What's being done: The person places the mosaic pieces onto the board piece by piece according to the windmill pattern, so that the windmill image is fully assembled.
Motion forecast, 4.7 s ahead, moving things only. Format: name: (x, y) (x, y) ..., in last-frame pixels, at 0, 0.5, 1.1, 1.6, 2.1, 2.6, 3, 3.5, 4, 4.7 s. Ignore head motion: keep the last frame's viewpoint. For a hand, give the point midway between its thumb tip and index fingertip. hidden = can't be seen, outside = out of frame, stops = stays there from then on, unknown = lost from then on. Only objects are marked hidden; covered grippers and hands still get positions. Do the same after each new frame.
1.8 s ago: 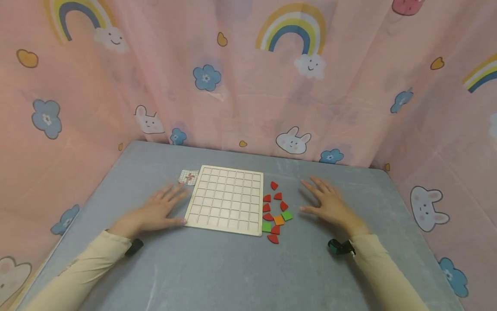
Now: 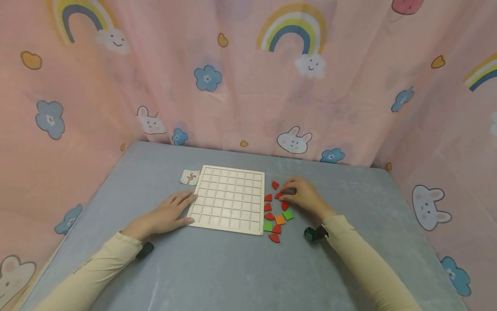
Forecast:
red quarter-circle mosaic piece: (279, 195) (279, 195) (275, 191) (262, 186) (247, 184) (235, 181) stops
right hand: (286, 196) (286, 195) (282, 191) (268, 186) (253, 183) (243, 180) (240, 178) stops

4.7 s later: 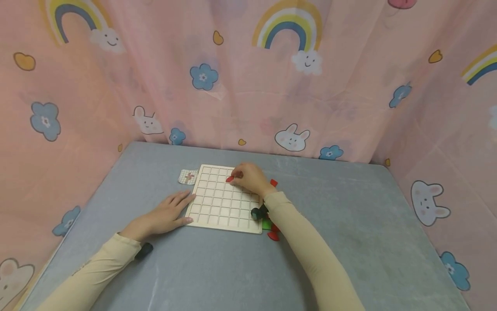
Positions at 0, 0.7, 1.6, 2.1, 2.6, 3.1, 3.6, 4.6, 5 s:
red quarter-circle mosaic piece: (274, 183) (274, 183) (273, 182) (274, 183) (274, 183) (274, 182) (274, 182) (263, 182) (250, 183)
right hand: (237, 179) (244, 178) (279, 181) (281, 183) (281, 184) (281, 183) (281, 183) (270, 183) (257, 184)

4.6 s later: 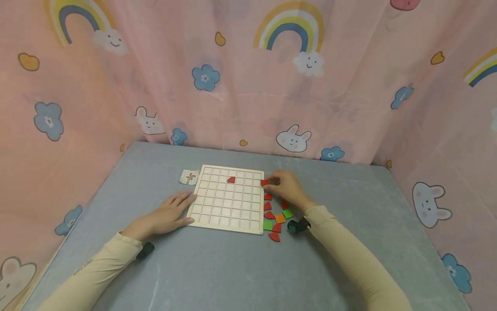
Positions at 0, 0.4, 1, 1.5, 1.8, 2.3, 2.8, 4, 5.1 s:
red quarter-circle mosaic piece: (264, 182) (251, 184) (234, 185) (231, 186) stops
right hand: (271, 184) (259, 185) (242, 185) (239, 186) stops

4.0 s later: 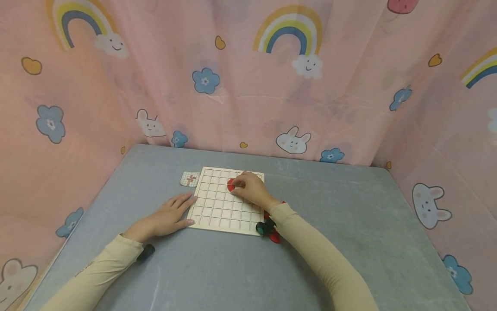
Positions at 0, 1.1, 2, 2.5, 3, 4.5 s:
right hand: (238, 188) (238, 188) (238, 188) (242, 186) (260, 184) (276, 198)

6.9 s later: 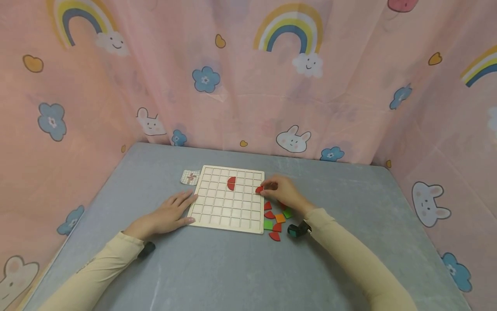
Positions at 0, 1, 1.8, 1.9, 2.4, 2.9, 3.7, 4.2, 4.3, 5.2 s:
red quarter-circle mosaic piece: (259, 190) (243, 188) (240, 188) stops
right hand: (267, 189) (251, 187) stops

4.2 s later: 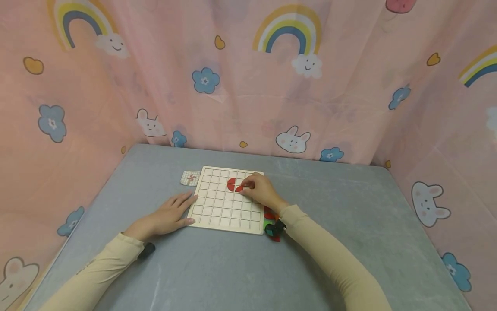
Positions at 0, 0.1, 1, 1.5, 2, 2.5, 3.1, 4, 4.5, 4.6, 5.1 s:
right hand: (247, 188) (247, 188) (247, 188) (249, 187) (263, 183) (276, 194) (276, 203) (290, 203) stops

